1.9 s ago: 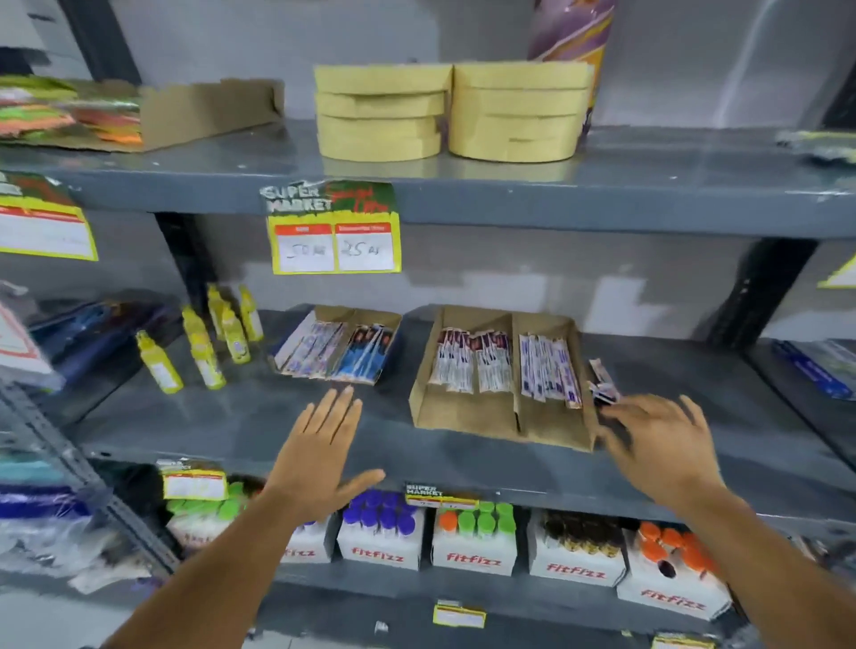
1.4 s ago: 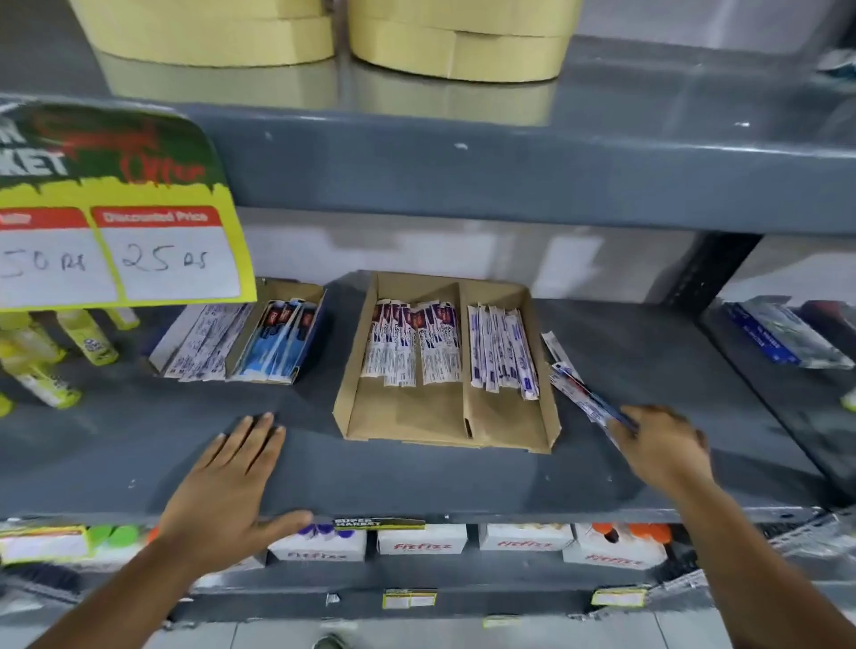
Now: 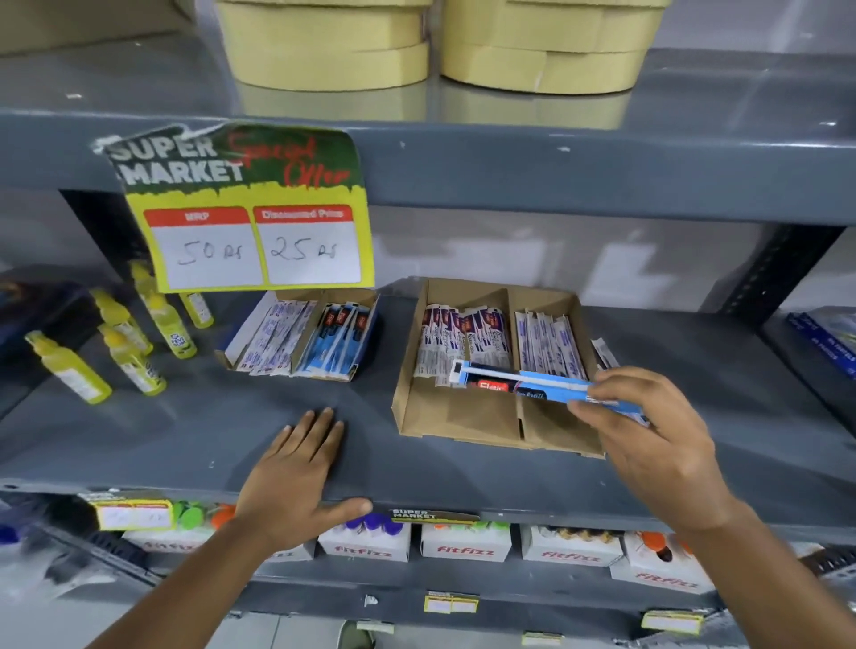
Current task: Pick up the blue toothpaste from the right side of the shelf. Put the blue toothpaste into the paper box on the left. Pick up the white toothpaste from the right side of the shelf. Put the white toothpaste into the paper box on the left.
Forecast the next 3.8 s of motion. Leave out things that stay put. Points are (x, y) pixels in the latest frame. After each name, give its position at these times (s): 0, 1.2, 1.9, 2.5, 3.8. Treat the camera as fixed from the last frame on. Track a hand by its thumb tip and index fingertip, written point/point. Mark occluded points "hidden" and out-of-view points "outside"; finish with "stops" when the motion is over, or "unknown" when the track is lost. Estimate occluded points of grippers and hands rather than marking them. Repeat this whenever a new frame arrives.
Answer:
white and purple toothpaste pack: (606, 356) hidden (647, 412) (606, 412) hidden
left hand: (370, 497)/(340, 418) (336, 502)/(307, 425) (334, 499)/(301, 433) (336, 500)/(304, 430) (295, 501)/(265, 421)
right hand: (570, 414)/(572, 400) (480, 303)/(491, 303) (694, 446)/(683, 462) (695, 427)/(668, 422) (269, 342)/(285, 336)

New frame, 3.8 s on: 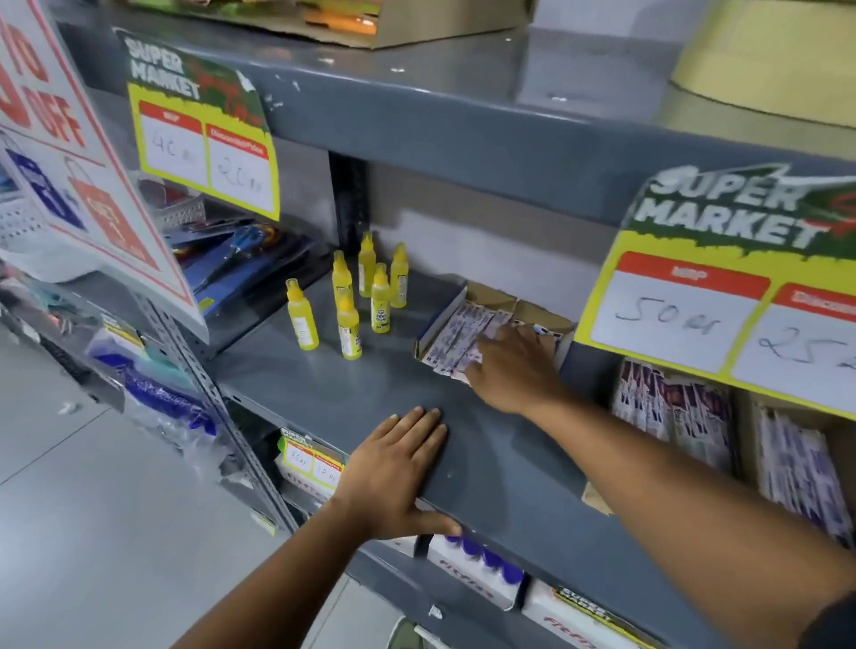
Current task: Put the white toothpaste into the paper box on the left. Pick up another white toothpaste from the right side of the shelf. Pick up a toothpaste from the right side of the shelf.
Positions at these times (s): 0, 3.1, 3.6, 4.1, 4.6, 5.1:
white, blue and red toothpaste pack: outside outside outside outside (822, 545) (783, 527)
left hand: (464, 527)/(443, 425) (461, 528)/(439, 435) (457, 522)/(422, 436) (461, 528)/(433, 428) stops
right hand: (474, 352)/(484, 347) (698, 382)/(703, 383) outside outside outside outside

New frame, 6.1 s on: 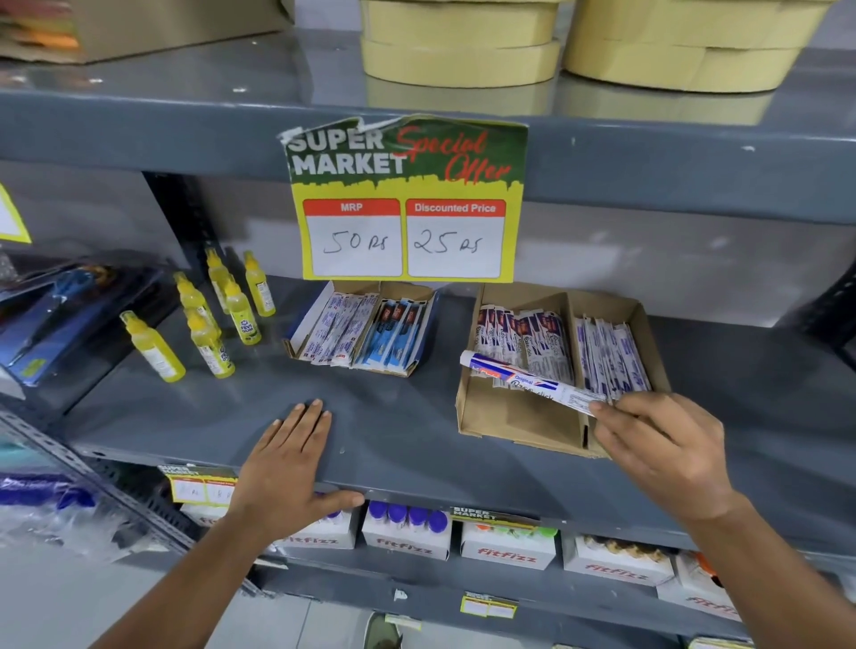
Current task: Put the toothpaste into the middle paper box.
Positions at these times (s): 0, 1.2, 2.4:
white, blue and red toothpaste pack: (532, 383) (495, 373) hidden
right hand: (605, 400)/(605, 401) (483, 396)/(491, 371) (491, 385)/(506, 389)

